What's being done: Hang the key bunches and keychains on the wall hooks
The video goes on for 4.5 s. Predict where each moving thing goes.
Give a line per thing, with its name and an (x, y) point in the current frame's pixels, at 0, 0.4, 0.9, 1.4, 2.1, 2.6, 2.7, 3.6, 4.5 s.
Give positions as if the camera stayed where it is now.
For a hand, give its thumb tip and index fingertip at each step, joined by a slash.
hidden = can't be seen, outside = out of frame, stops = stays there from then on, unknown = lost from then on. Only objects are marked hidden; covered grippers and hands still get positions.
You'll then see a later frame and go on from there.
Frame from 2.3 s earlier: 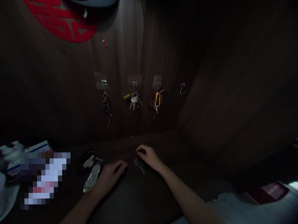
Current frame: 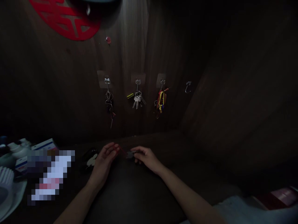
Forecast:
keys on a red cord: (128, 154) (130, 153) (130, 153) (131, 154) (143, 143) (162, 112) (164, 109) (163, 107) (162, 106)
left hand: (116, 150)/(114, 144) (117, 150)/(115, 142) (121, 153)/(122, 144) (127, 160)/(129, 147) (131, 176)/(138, 169) (131, 178)/(137, 175) (130, 178)/(137, 176) (130, 178)/(137, 176) (128, 175)/(135, 176)
right hand: (134, 155)/(130, 151) (136, 152)/(134, 154) (137, 153)/(132, 154) (131, 157)/(135, 155) (144, 139)/(144, 142) (163, 108)/(162, 110) (164, 102)/(164, 104) (167, 107)/(162, 111) (143, 141)/(143, 143)

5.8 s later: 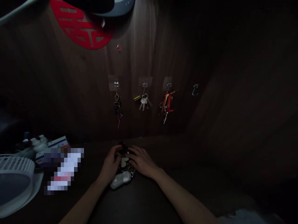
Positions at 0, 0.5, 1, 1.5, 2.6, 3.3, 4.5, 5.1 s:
black key bunch: (124, 149) (136, 151) (134, 155) (125, 153) (139, 148) (205, 100) (197, 100) (197, 100)
black keychain with metal clasp: (93, 163) (93, 163) hidden hidden hidden hidden hidden (124, 161)
left hand: (120, 155)/(122, 146) (115, 149)/(115, 145) (122, 155)/(126, 148) (124, 153)/(127, 148) (124, 151)/(125, 146) (137, 157)/(141, 157) (130, 144)/(130, 142) (124, 158)/(126, 151)
right hand: (130, 162)/(124, 155) (145, 147)/(146, 151) (136, 149)/(136, 151) (132, 147)/(132, 149) (145, 142)/(144, 143) (209, 95)/(205, 95) (146, 159)/(141, 159) (150, 154)/(148, 155)

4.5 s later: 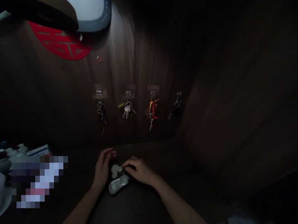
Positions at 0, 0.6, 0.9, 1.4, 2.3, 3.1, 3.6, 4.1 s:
black keychain with metal clasp: hidden (105, 171) (106, 168) (105, 159) (119, 166) (145, 148) (173, 126) (180, 109)
left hand: (111, 153)/(112, 150) (104, 167)/(108, 160) (105, 169)/(109, 165) (107, 153)/(108, 156) (122, 160)/(122, 166) (119, 160)/(122, 160) (121, 161)/(124, 162) (122, 161)/(123, 162)
right hand: (127, 168)/(121, 169) (133, 162)/(131, 164) (132, 160)/(132, 163) (129, 159)/(128, 163) (122, 166)/(117, 163) (146, 142)/(145, 142) (172, 122)/(173, 121) (180, 102)/(181, 103)

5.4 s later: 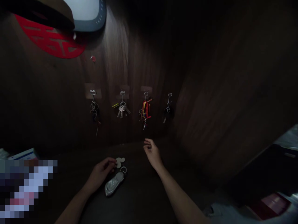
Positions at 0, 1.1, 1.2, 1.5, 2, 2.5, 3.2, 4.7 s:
silver car key fob with Mickey charm: (115, 182) (117, 174) (116, 171) (112, 166) (113, 167) (116, 167) (120, 171) (114, 179)
left hand: (116, 163)/(118, 163) (116, 182)/(122, 164) (116, 175)/(120, 163) (111, 161)/(116, 160) (112, 159)/(118, 157) (115, 161)/(119, 156) (122, 167)/(125, 160) (120, 166)/(115, 152)
right hand: (146, 146)/(145, 140) (130, 166)/(123, 166) (130, 166)/(123, 165) (129, 165)/(123, 164) (124, 164)/(122, 159) (127, 157)/(125, 159) (129, 154)/(127, 155) (122, 161)/(122, 163)

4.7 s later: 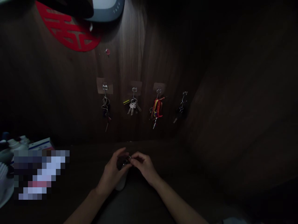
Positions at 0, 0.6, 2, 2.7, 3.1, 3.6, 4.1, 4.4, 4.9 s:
silver car key fob with Mickey charm: (122, 177) (156, 148) (180, 117) stops
left hand: (129, 164)/(124, 149) (124, 164)/(127, 160) (125, 163)/(128, 160) (124, 165)/(127, 161) (126, 166)/(129, 165) (129, 165)/(123, 180) unknown
right hand: (131, 159)/(131, 161) (162, 136)/(160, 136) (188, 103)/(186, 103) (177, 139)/(174, 136) (160, 156)/(157, 155) (148, 172)/(145, 173) (173, 169)/(163, 153) (174, 146)/(169, 127) (145, 146)/(142, 129)

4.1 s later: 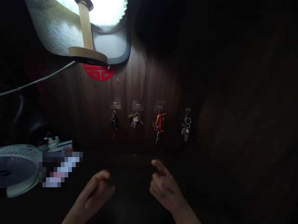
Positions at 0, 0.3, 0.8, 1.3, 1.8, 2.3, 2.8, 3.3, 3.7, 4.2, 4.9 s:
dark key bunch with reddish tag: (115, 121) (115, 121) (115, 121) (113, 122) (111, 122) (102, 112) (97, 157) (99, 155) (101, 154) (105, 151) (105, 151)
silver key bunch with yellow tag: (136, 119) (136, 119) (136, 119) (136, 119) (136, 119) (136, 119) (136, 119) (137, 119) (137, 118) (136, 118) (129, 128)
right hand: (158, 181)/(152, 165) (163, 159)/(162, 140) (136, 154)/(137, 140) (116, 126)/(116, 119) (119, 118)/(114, 115) (120, 113)/(114, 105) (144, 123)/(141, 115) (142, 126)/(137, 117) (149, 114)/(141, 110) (147, 112)/(138, 107) (149, 113)/(138, 108)

